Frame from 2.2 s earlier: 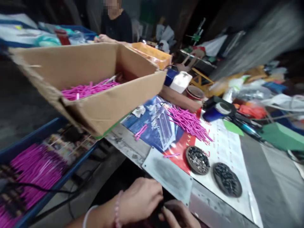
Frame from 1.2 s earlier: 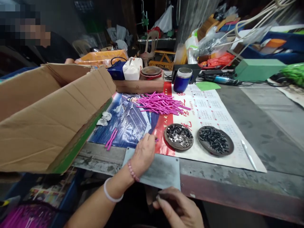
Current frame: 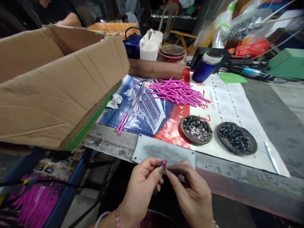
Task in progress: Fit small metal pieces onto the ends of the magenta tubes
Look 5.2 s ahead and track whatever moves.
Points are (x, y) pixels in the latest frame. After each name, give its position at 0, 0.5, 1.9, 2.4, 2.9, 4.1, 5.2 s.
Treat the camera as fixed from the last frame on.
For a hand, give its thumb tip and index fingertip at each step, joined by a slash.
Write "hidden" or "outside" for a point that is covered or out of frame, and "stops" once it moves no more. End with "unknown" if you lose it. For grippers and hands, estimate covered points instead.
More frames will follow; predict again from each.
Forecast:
magenta tube: (163, 164) (159, 177) (187, 188) (172, 178) (171, 185) (160, 174) (158, 162)
small metal piece: hidden hidden (191, 193) (171, 185) (172, 191) hidden hidden
left hand: (165, 166)/(166, 165) (171, 187)/(166, 182) (187, 196)/(191, 199) (165, 186)/(171, 192) (163, 194)/(168, 200) (151, 177)/(159, 180) (156, 162)/(164, 168)
right hand: (168, 170)/(168, 174) (175, 188)/(169, 189) (189, 193)/(189, 194) (170, 184)/(171, 190) (171, 191)/(168, 190) (211, 180)/(207, 178) (194, 200)/(193, 210)

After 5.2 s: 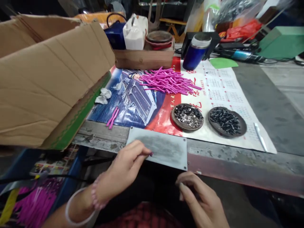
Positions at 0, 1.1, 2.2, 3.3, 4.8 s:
magenta tube: (151, 154) (160, 177) (158, 179) (160, 187) hidden
left hand: (146, 153)/(154, 158) (160, 179)/(162, 183) (153, 182)/(157, 186) (155, 190)/(158, 198) (148, 183)/(151, 191)
right hand: (183, 185)/(182, 194) (163, 177)/(162, 193) (157, 181)/(153, 180) (163, 179)/(159, 197) (153, 179)/(152, 198)

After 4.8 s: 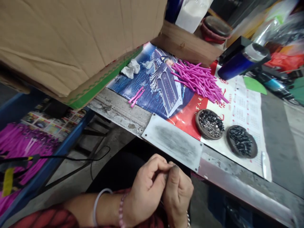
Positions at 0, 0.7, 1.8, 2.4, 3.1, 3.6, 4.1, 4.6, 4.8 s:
left hand: (167, 170)/(171, 179) (167, 173)/(173, 181) (166, 174)/(171, 178) (164, 171)/(171, 174) (166, 171)/(168, 178) (166, 175)/(169, 181) (166, 177)/(172, 184) (165, 175)/(169, 182) (165, 171)/(170, 177)
right hand: (173, 168)/(165, 184) (177, 169)/(167, 186) (169, 171)/(165, 178) (168, 172)/(171, 167) (168, 173)/(170, 175) (172, 170)/(166, 177) (177, 170)/(172, 180) (183, 171)/(170, 191) (170, 171)/(165, 186)

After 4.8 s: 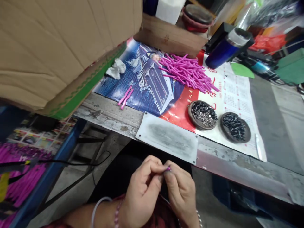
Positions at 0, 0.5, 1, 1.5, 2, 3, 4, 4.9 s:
left hand: (162, 170)/(167, 176) (162, 171)/(167, 178) (159, 169)/(164, 174) (160, 168)/(164, 174) (160, 172)/(167, 180) (165, 165)/(165, 168) (165, 172)/(169, 177) (170, 175)/(171, 177)
right hand: (166, 170)/(163, 185) (166, 168)/(165, 181) (163, 170)/(163, 172) (164, 167)/(161, 176) (168, 166)/(166, 185) (196, 163)/(172, 180) (169, 173)/(165, 179) (175, 177)/(169, 182)

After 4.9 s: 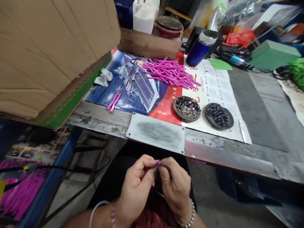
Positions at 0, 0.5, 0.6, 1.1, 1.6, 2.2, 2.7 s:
magenta tube: (159, 163) (153, 165) (145, 160) (142, 162) (150, 162) (154, 162) (155, 164)
left hand: (158, 166)/(159, 168) (156, 165)/(154, 166) (148, 162)/(146, 161) (144, 162)/(142, 163) (155, 163)/(152, 162) (157, 162)/(155, 161) (155, 165)/(155, 164)
right hand: (161, 166)/(157, 173) (157, 167)/(154, 160) (153, 162)/(149, 156) (150, 162)/(150, 164) (156, 163)/(152, 162) (160, 166)/(160, 165) (159, 168)/(157, 166)

